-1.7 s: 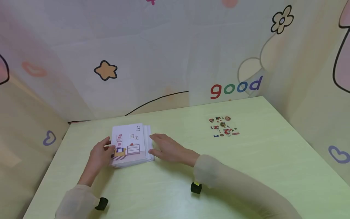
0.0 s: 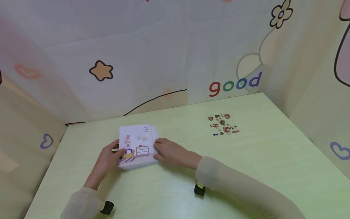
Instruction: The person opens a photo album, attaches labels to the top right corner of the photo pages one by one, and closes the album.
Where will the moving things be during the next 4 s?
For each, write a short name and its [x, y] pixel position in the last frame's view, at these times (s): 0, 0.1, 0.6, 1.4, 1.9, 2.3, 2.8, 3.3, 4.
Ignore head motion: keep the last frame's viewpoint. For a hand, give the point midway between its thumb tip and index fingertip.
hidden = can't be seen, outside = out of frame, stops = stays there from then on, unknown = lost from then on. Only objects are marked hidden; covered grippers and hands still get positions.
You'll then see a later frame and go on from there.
white photo album: [138, 146] [140, 146] [152, 147] [163, 151] [171, 155] [175, 157] [182, 162] [186, 164] [186, 164]
left hand: [128, 142] [131, 142] [142, 142] [152, 146] [159, 150] [163, 153] [169, 158] [173, 160] [174, 160]
right hand: [157, 148] [159, 148] [169, 146] [181, 150] [188, 153] [192, 156] [199, 160] [203, 163] [203, 160]

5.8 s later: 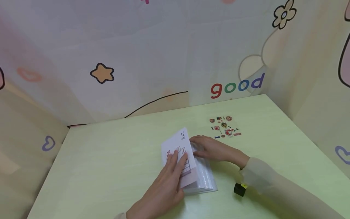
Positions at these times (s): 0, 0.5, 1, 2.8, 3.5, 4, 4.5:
white photo album: [189, 165] [188, 166] [187, 168] [171, 169] stops
left hand: [184, 166] [185, 161] [178, 158] [135, 161] [140, 169] [142, 171] [142, 172]

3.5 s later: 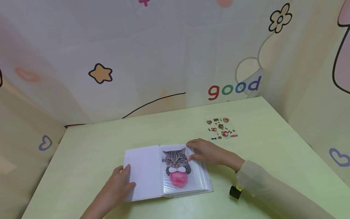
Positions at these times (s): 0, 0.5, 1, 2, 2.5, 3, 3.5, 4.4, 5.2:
clear sticker sheet: [221, 128] [221, 128] [221, 128] [221, 128] [221, 128] [221, 128] [221, 128] [221, 129] [225, 141]
left hand: [137, 169] [139, 171] [139, 172] [142, 178] [152, 166] [162, 159] [172, 154] [191, 152] [203, 154]
right hand: [189, 148] [189, 149] [189, 148] [189, 149] [191, 146] [202, 138] [214, 131] [218, 132] [223, 146]

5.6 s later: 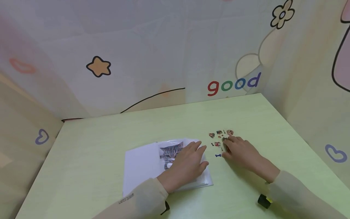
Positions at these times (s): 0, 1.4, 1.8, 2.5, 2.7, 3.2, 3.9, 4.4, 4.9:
clear sticker sheet: [224, 143] [228, 159] stops
small heart-shaped sticker: [212, 135] [212, 135] [212, 135] [212, 135] [212, 135] [224, 153] stops
left hand: [206, 151] [213, 159] [213, 163] [212, 155] [212, 155] [213, 153] [213, 148] stops
right hand: [222, 148] [227, 164] [226, 164] [222, 156] stops

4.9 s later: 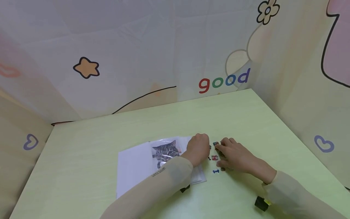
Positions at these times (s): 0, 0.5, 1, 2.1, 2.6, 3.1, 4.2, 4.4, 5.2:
small heart-shaped sticker: [210, 147] [212, 150] [211, 149] [176, 141] [171, 139] [174, 138] [176, 141] stops
left hand: [207, 144] [207, 147] [207, 145] [175, 139] [171, 136] [174, 135] [176, 138] stops
right hand: [215, 153] [214, 152] [215, 152] [215, 152] [215, 151] [205, 153] [188, 163] stops

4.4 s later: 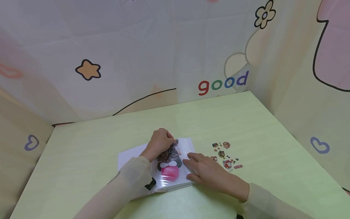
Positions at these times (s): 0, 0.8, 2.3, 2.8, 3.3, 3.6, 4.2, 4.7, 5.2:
left hand: [176, 140] [175, 140] [172, 163] [173, 166] stops
right hand: [187, 164] [187, 165] [185, 164] [178, 157] [176, 152] [176, 148] [176, 146] [173, 153] [174, 147]

